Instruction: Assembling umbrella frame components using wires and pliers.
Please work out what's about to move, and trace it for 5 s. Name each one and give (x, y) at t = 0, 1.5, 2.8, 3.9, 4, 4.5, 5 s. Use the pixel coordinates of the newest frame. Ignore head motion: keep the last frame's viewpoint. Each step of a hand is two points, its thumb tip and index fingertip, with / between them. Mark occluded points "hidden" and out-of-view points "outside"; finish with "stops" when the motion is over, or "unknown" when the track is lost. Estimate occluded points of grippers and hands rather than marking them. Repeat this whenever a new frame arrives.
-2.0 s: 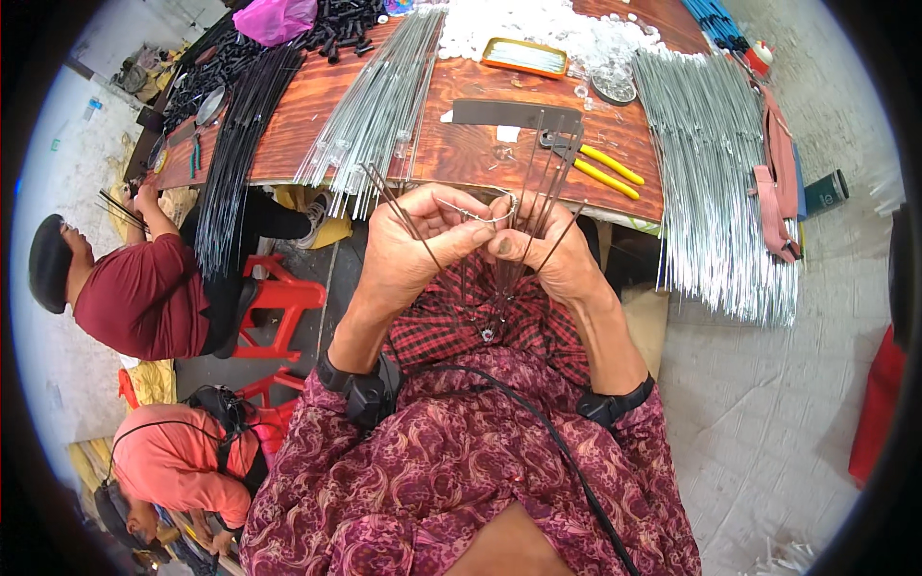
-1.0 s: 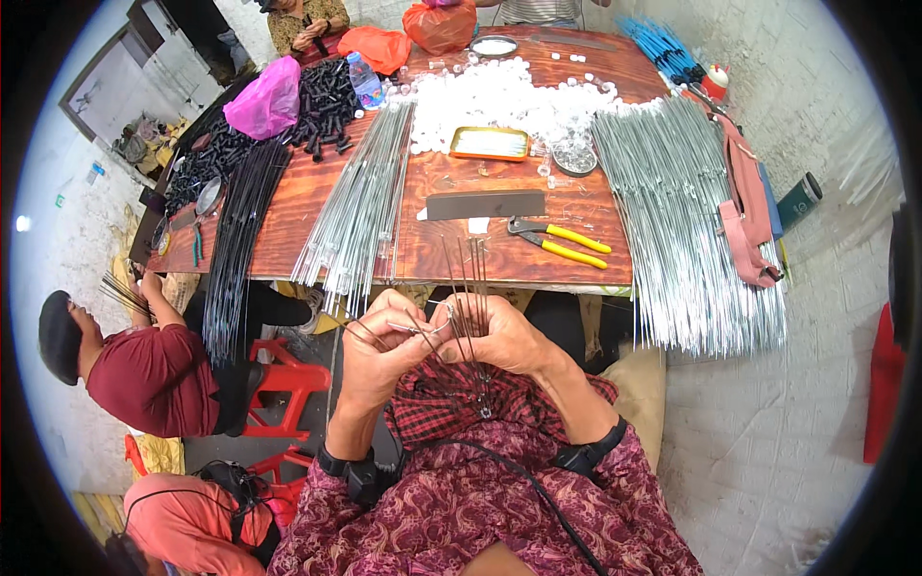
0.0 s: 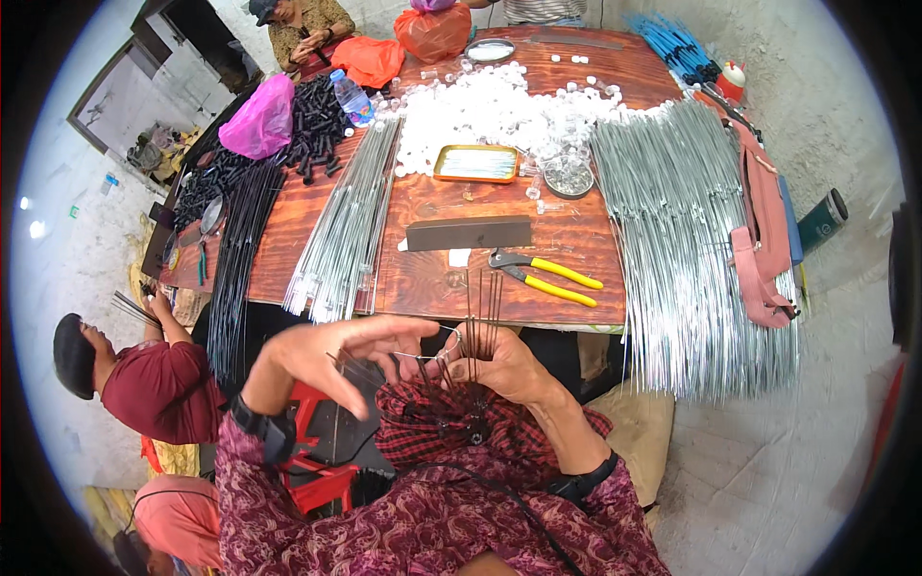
bundle of dark umbrella ribs threaded on wire: (470, 367) (485, 375) (428, 390) (486, 360) (494, 359) (509, 364) (461, 387)
small white plastic cap: hidden (450, 238) (391, 345) hidden hidden hidden hidden
clear plastic umbrella runner: hidden hidden hidden hidden hidden (507, 161) (418, 328)
left hand: (365, 426)/(433, 324) (445, 248)/(452, 229) (382, 331)/(388, 333) (493, 164)/(496, 159) (517, 172)/(519, 166) (515, 167)/(513, 159) (409, 328)/(425, 315)
right hand: (447, 372)/(446, 358) (470, 374)/(471, 362) (412, 371)/(414, 359) (465, 357)/(465, 350) (472, 354)/(470, 348) (491, 360)/(488, 349) (447, 369)/(445, 358)

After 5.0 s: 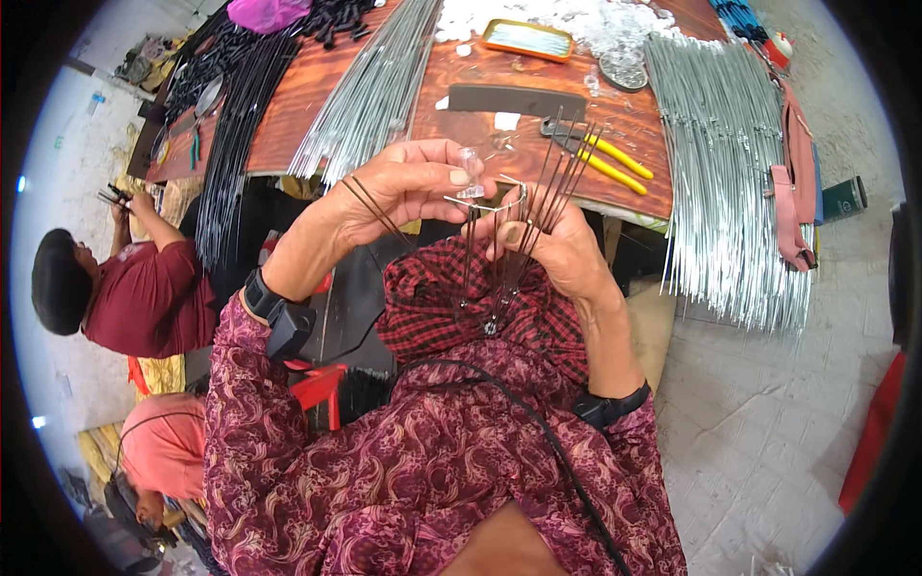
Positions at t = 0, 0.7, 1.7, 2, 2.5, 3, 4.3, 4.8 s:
bundle of dark umbrella ribs threaded on wire: (513, 252) (482, 264) (486, 253) (488, 254) (484, 255) (482, 253) (488, 244) (492, 242)
clear plastic umbrella runner: (470, 177) (448, 195) (453, 181) (455, 182) (457, 180) (452, 187) (449, 184) (453, 177)
left hand: (462, 173)/(476, 165) (432, 194)/(461, 180) (441, 173)/(471, 165) (447, 177)/(473, 166) (442, 174)/(475, 162) (437, 182)/(471, 165) (443, 211)/(464, 170) (445, 199)/(455, 160)
right hand: (501, 228)/(495, 217) (463, 240)/(463, 228) (467, 226)/(461, 210) (471, 225)/(469, 218) (468, 229)/(469, 218) (467, 228)/(459, 212) stops

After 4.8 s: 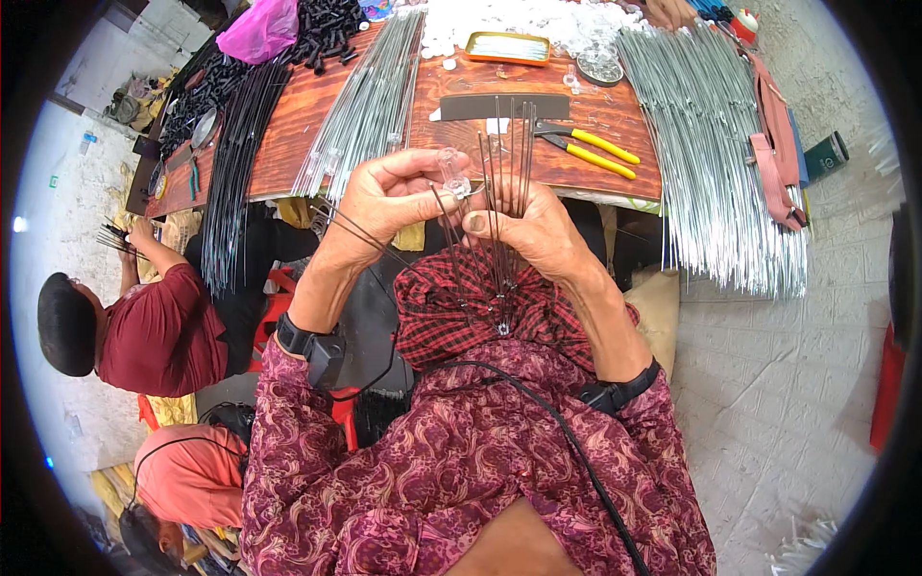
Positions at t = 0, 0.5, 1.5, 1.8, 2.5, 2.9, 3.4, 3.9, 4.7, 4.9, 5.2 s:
bundle of dark umbrella ribs threaded on wire: (497, 233) (496, 238) (485, 240) (481, 240) (471, 237) (468, 235) (455, 247) (466, 236) (462, 230) stops
clear plastic umbrella runner: (454, 176) (461, 176) (457, 172) (442, 187) (441, 201) (439, 199) (428, 220) (435, 194) (436, 181) stops
left hand: (448, 196)/(454, 161) (451, 198)/(451, 157) (454, 205)/(457, 163) (437, 217)/(435, 176) (430, 223)/(426, 184) (429, 220)/(425, 184) (423, 248)/(420, 221) (435, 216)/(443, 155) (443, 208)/(434, 180) (434, 208)/(432, 179) (440, 209)/(438, 174)
right hand: (469, 219)/(465, 214) (472, 224)/(467, 213) (464, 217)/(459, 209) (451, 229)/(446, 217) (463, 218)/(458, 208) (457, 220)/(451, 213) (452, 238)/(445, 226) (452, 224)/(446, 214) (449, 223)/(454, 208) (476, 217)/(461, 200) (469, 220)/(460, 210)

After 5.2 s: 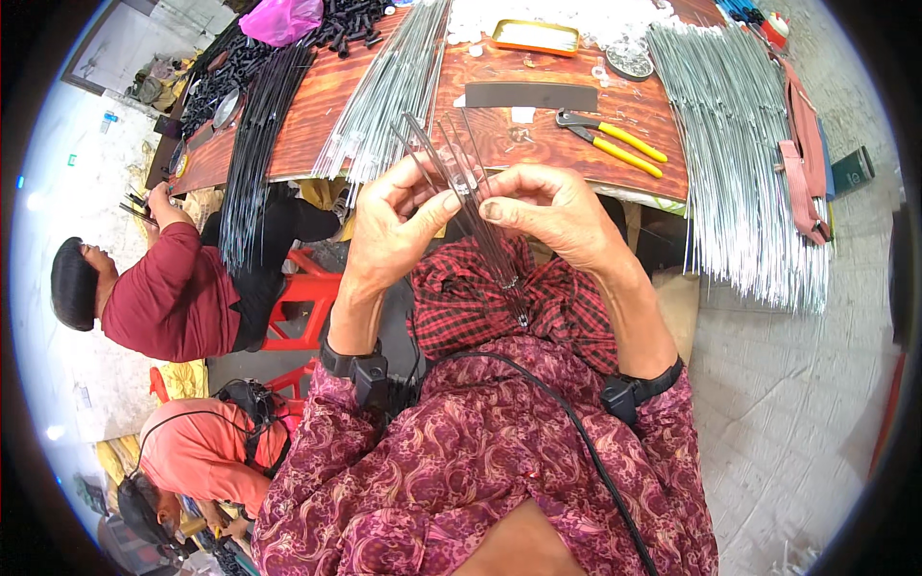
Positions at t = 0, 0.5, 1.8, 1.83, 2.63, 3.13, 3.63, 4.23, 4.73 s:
clear plastic umbrella runner: (460, 174) (466, 176) (474, 172) (474, 172) (467, 172) (466, 161) (469, 194) (464, 182) (465, 190)
right hand: (491, 212)/(482, 201) (498, 202)/(498, 200) (503, 200)/(507, 197) (502, 199)/(506, 196) (492, 211)/(495, 206) (490, 201)/(495, 198) (488, 212)/(496, 217) stops

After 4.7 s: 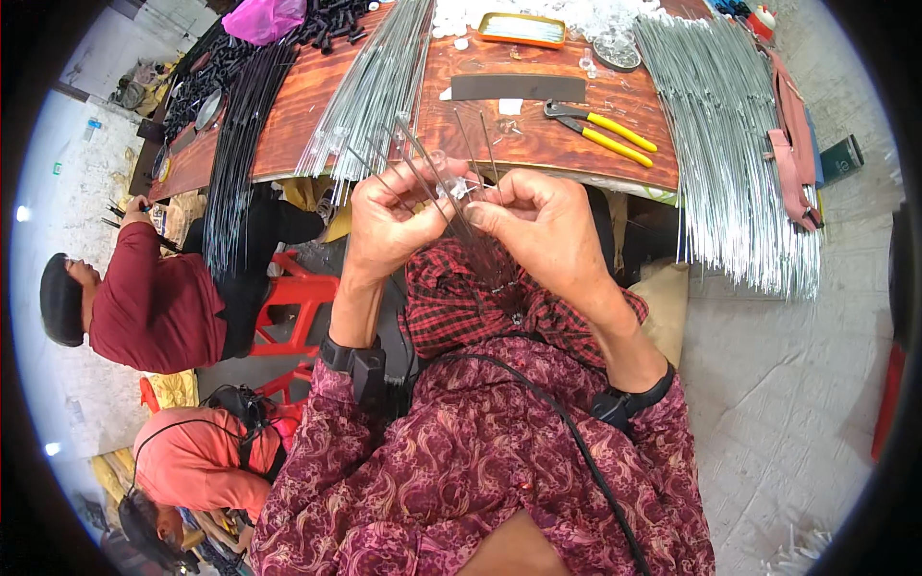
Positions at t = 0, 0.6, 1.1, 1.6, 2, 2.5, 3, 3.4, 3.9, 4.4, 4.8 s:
clear plastic umbrella runner: (451, 181) (470, 178) (453, 185) (451, 175) stops
left hand: (450, 201)/(456, 166) (468, 207)/(474, 163) (470, 213)/(471, 169) (469, 204)/(469, 164) (469, 201)/(467, 161) (472, 198)/(469, 163) (472, 196)/(467, 162) stops
right hand: (479, 211)/(488, 210) (491, 223)/(502, 222) (482, 232)/(489, 227) (495, 215)/(502, 203) (497, 211)/(503, 201) (500, 202)/(509, 197) stops

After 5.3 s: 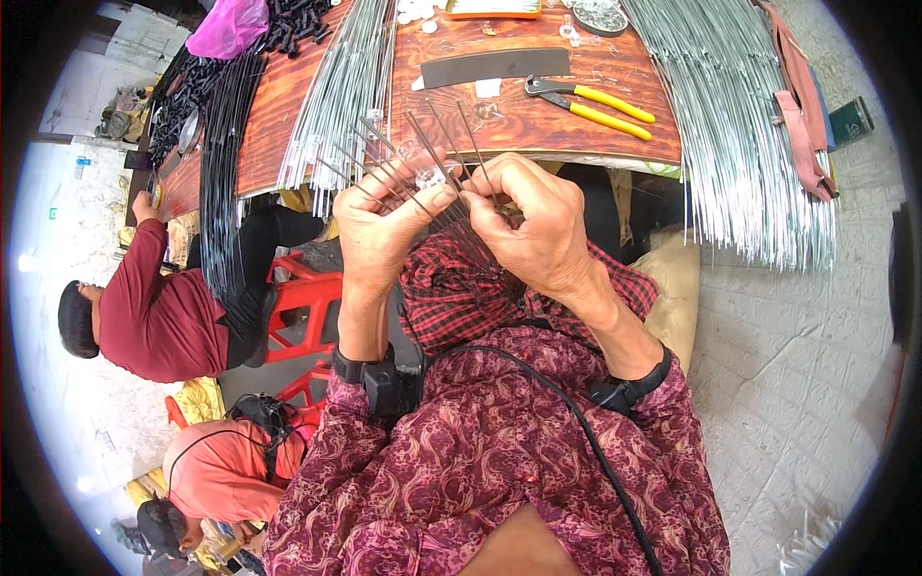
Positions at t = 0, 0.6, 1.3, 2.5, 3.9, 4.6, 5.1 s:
bundle of dark umbrella ribs threaded on wire: (455, 213) (443, 209) (433, 203) (444, 215) (428, 205) (408, 221) (402, 226)
clear plastic umbrella runner: (425, 171) (417, 174) (418, 174) (415, 176) (415, 172) (385, 194) (377, 204)
left hand: (446, 193)/(434, 154) (430, 203)/(426, 147) (432, 189)/(425, 135) (431, 194)/(430, 148) (435, 205)/(429, 150) (399, 225)/(416, 170) (391, 238)/(409, 175)
right hand: (476, 195)/(492, 195) (462, 211)/(476, 206) (455, 216)/(472, 208) (454, 230)/(461, 207) (448, 213)/(458, 206) (441, 250)/(436, 230) (433, 241)/(442, 233)

